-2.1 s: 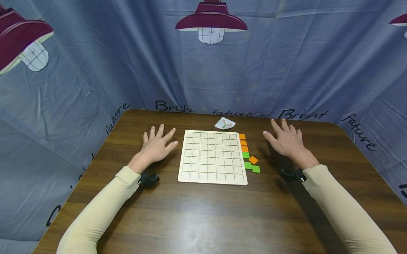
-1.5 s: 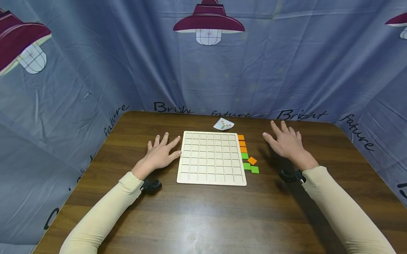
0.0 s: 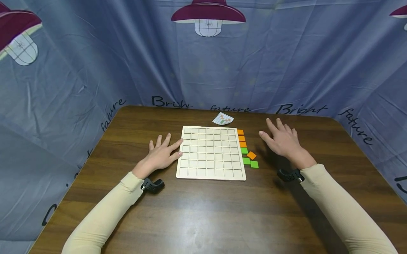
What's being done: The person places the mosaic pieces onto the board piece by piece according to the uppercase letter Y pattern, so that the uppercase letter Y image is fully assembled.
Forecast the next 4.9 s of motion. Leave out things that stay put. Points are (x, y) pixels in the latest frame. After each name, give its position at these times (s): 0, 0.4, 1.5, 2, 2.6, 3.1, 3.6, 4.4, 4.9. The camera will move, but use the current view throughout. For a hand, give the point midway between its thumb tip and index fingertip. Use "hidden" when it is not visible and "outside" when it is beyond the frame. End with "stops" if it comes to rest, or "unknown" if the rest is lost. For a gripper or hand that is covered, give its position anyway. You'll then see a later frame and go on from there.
green square tile: (254, 164) (254, 164) (254, 164) (254, 164) (254, 164) (254, 165) (254, 164) (241, 160) (231, 161)

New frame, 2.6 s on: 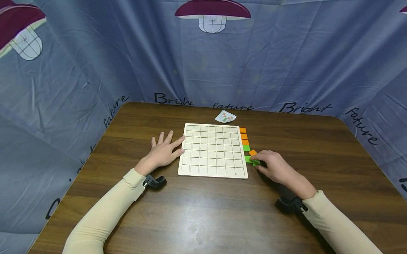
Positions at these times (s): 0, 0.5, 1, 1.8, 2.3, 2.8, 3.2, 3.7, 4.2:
green square tile: (256, 162) (256, 163) (256, 162) (244, 158) (233, 159) (218, 162) (214, 162) stops
right hand: (258, 164) (258, 166) (259, 164) (246, 160) (235, 160) (219, 164) (215, 163) stops

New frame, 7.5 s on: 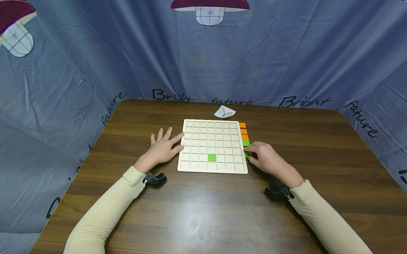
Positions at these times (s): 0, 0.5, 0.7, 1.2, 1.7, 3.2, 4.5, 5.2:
green square tile: (249, 154) (248, 154) (249, 154) (249, 151) (239, 149) (213, 149) stops
right hand: (250, 154) (250, 154) (250, 154) (251, 152) (241, 149) (213, 149) stops

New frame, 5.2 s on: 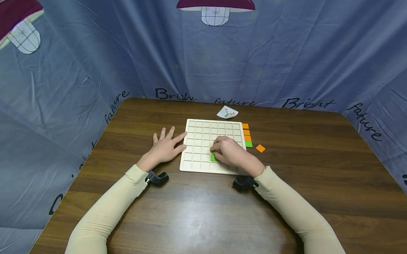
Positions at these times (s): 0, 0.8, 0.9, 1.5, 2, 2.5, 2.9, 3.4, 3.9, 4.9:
right hand: (215, 152) (220, 149) (224, 147) (248, 144) (251, 143) (251, 145) (251, 147) (251, 146) (251, 146) (244, 146)

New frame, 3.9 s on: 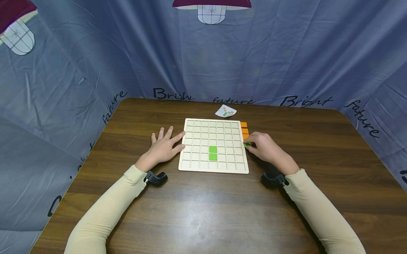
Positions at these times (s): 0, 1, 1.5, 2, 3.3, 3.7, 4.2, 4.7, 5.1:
green square tile: (247, 144) (241, 144) (227, 143) (218, 142) (213, 142) stops
right hand: (249, 145) (243, 145) (229, 144) (220, 143) (214, 142) stops

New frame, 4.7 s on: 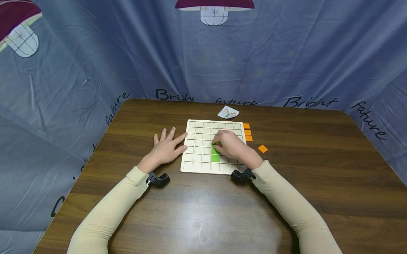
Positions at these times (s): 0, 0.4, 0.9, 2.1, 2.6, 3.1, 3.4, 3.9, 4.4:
orange square tile: (263, 149) (263, 149) (263, 149) (262, 148) (263, 148) (263, 149) (262, 149) (261, 147) (245, 141)
right hand: (216, 145) (216, 145) (222, 140) (264, 147) (264, 148) (264, 149) (264, 149) (262, 147) (246, 142)

